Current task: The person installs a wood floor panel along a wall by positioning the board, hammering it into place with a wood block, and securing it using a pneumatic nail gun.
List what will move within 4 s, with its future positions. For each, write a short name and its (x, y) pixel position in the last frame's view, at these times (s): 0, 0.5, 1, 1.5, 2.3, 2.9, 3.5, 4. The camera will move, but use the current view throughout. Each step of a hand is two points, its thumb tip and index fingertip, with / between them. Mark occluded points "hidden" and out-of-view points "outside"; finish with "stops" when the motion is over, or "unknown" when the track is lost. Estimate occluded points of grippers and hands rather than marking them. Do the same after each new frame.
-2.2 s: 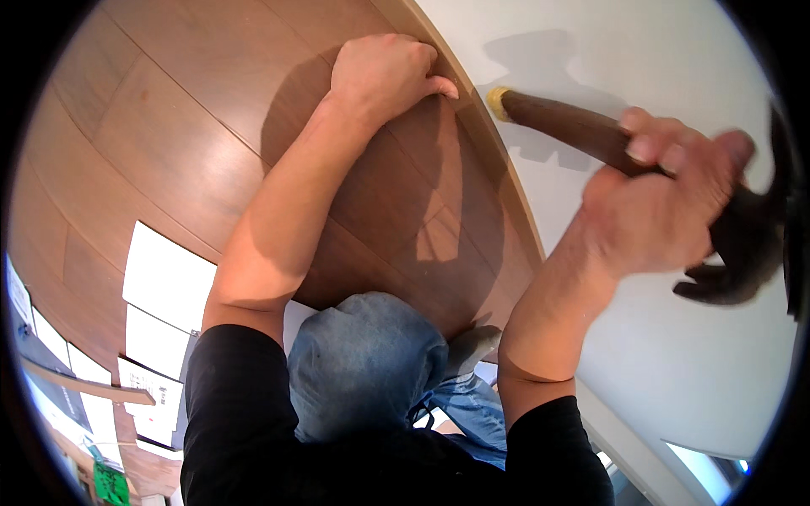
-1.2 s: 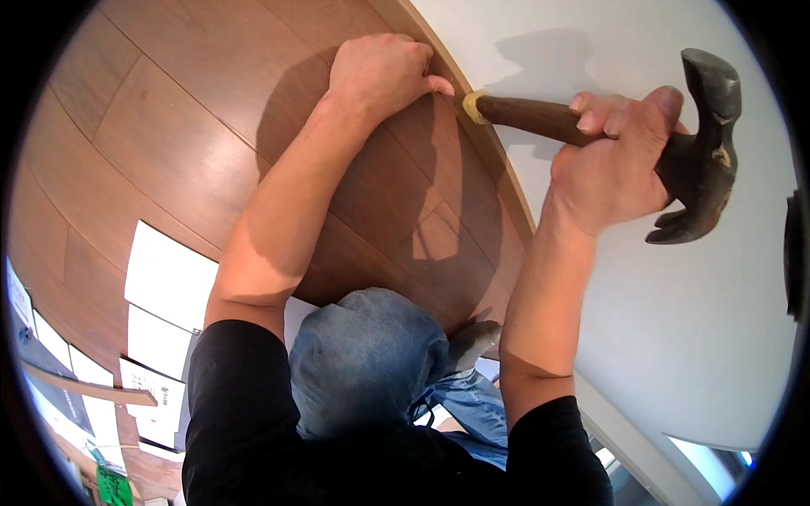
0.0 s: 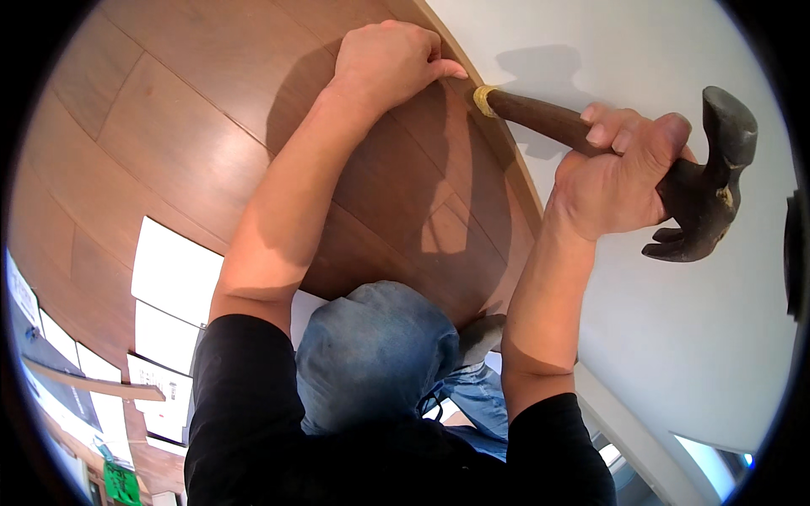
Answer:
claw hammer with wooden handle: (620, 149) (624, 150) (627, 150) (526, 345) (505, 371) (503, 371) (516, 380) (516, 380)
left hand: (466, 71)/(423, 64) (469, 66)/(417, 60) (465, 66)/(413, 62) (438, 59)/(392, 47) (530, 241)/(516, 234) (549, 242)/(537, 248) (550, 253)/(534, 256) (553, 252)/(539, 259)
right hand: (677, 120)/(636, 143) (684, 125)/(636, 150) (667, 121)/(645, 152) (522, 352)/(528, 342) (489, 365)/(494, 356) (489, 371)/(497, 359) (541, 276)/(536, 272) (553, 274)/(546, 269)

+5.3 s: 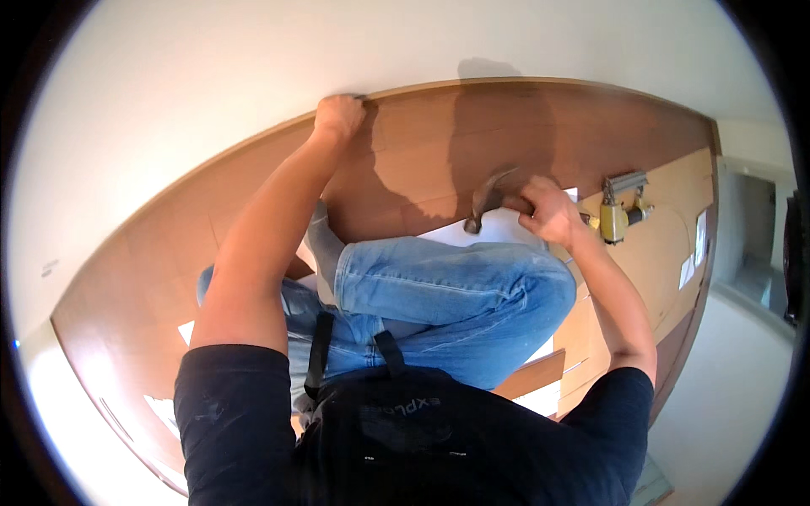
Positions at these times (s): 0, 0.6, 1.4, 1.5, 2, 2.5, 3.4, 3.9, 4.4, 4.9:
claw hammer with wooden handle: (525, 206) (384, 79) (583, 288) (575, 285) (582, 268) stops
yellow pneumatic nail gun with hose: (621, 209) (621, 209) (621, 209) (621, 209) (621, 208) (393, 141) (359, 160) (338, 157) stops
left hand: (350, 118)/(349, 121) (351, 125)/(352, 122) (338, 120)/(336, 123) (330, 123)/(329, 127) (356, 123)/(355, 125) (369, 121)/(370, 120) (332, 134)/(332, 129) (342, 133)/(341, 134) stops
right hand: (525, 214)/(526, 197) (362, 84)/(375, 64) (576, 276)/(587, 277) (582, 276)/(587, 274) (634, 208)/(625, 206) (424, 171)/(436, 152) (362, 185)/(371, 152) (350, 180)/(357, 156) stops

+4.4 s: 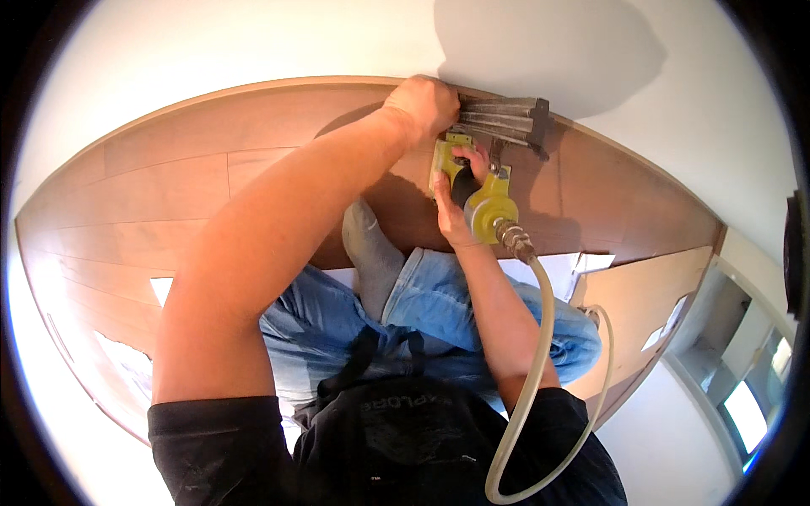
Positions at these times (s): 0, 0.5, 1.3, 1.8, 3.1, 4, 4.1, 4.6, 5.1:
yellow pneumatic nail gun with hose: (481, 168) (486, 168) (476, 159) (227, 216) (146, 183) (166, 182) (163, 182) (161, 172) (170, 168)
left hand: (443, 112)/(434, 104) (445, 109)/(435, 103) (446, 97)/(443, 95) (180, 124)/(181, 129) (169, 108)/(174, 118) (182, 120)/(181, 107) (178, 118)/(176, 107) stops
right hand: (437, 172)/(457, 149) (442, 173)/(462, 151) (446, 161)/(471, 134) (294, 224)/(300, 168) (179, 197)/(175, 165) (193, 197)/(191, 165) (190, 196)/(188, 163) (179, 183)/(180, 153) (181, 180)/(183, 151)

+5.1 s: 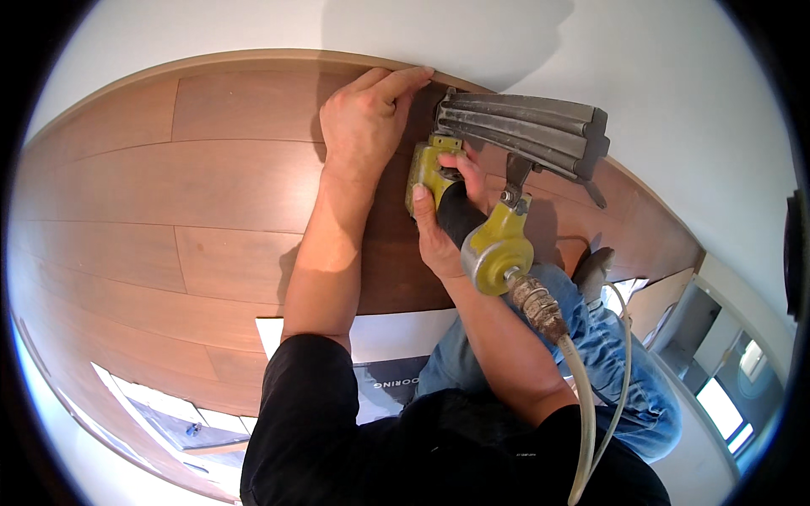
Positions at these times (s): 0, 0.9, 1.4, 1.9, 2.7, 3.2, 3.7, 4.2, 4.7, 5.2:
claw hammer with wooden handle: hidden hidden hidden hidden hidden hidden (611, 342) (645, 326) (606, 223) (469, 154)
yellow pneumatic nail gun with hose: (491, 187) (496, 192) (498, 184) (503, 226) (481, 226) stops
left hand: (417, 85)/(425, 75) (422, 79)/(424, 71) (422, 80)/(425, 69) (368, 69)/(356, 67) (412, 73)/(376, 79) (373, 76)/(337, 85) (371, 67)/(334, 78) (355, 62)/(332, 76) (379, 70)/(346, 78) (381, 70)/(345, 82)
right hand: (418, 189)/(451, 154) (421, 192)/(466, 154) (427, 188)/(462, 153) (488, 246)/(489, 218) (457, 280)/(450, 273) (630, 332)/(632, 334) (614, 327)/(618, 332) (637, 323)/(642, 323) (601, 234)/(602, 202) (482, 173)/(468, 133)

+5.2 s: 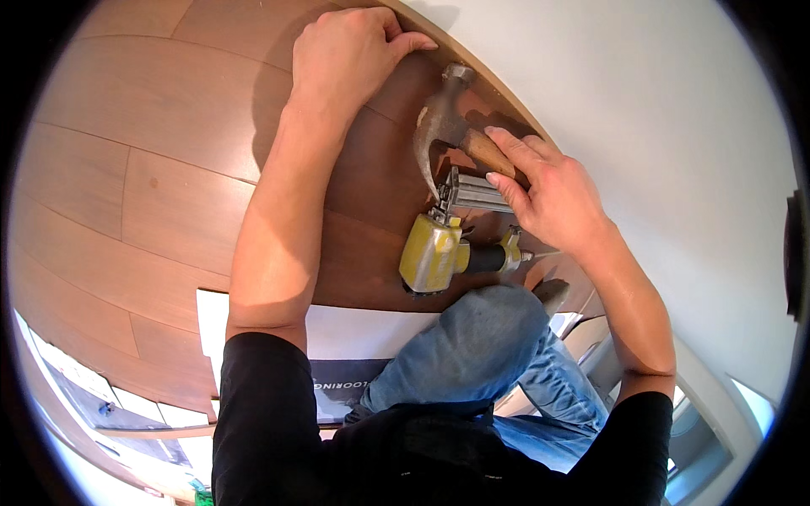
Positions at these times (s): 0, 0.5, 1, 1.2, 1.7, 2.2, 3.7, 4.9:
claw hammer with wooden handle: (491, 154) (491, 155) (670, 182) (642, 134) (642, 137) (635, 134) (496, 166) (494, 153)
left hand: (432, 43)/(384, 42) (432, 39)/(390, 40) (455, 59)/(393, 54) (451, 59)/(388, 59) (455, 54)/(390, 56) (450, 58)/(385, 58) (437, 36)/(386, 41) (440, 35)/(385, 42)
right hand: (499, 176)/(495, 134) (500, 184)/(500, 137) (753, 249)/(710, 215) (721, 158)/(664, 152) (727, 149)/(670, 156) (705, 132)/(665, 154) (478, 171)/(493, 139) (475, 164)/(491, 132)

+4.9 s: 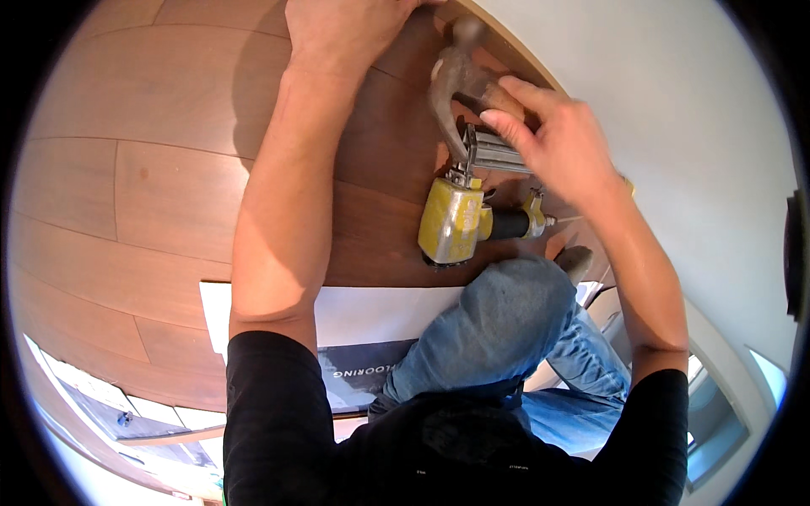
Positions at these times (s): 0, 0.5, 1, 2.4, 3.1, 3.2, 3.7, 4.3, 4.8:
claw hammer with wooden handle: (510, 109) (504, 111) (495, 118) (495, 98) (499, 98) (490, 110) (488, 125) (598, 251) (594, 285)
left hand: outside/(382, 3) outside/(382, 3) outside/(375, 1) outside outside outside outside outside outside/(343, 1)
right hand: (491, 121)/(504, 88) (485, 117)/(501, 87) (477, 124)/(490, 92) (471, 105)/(479, 77) (470, 108)/(476, 83) (466, 116)/(472, 89) (465, 125)/(477, 99) (589, 261)/(597, 238) (593, 278)/(595, 274)

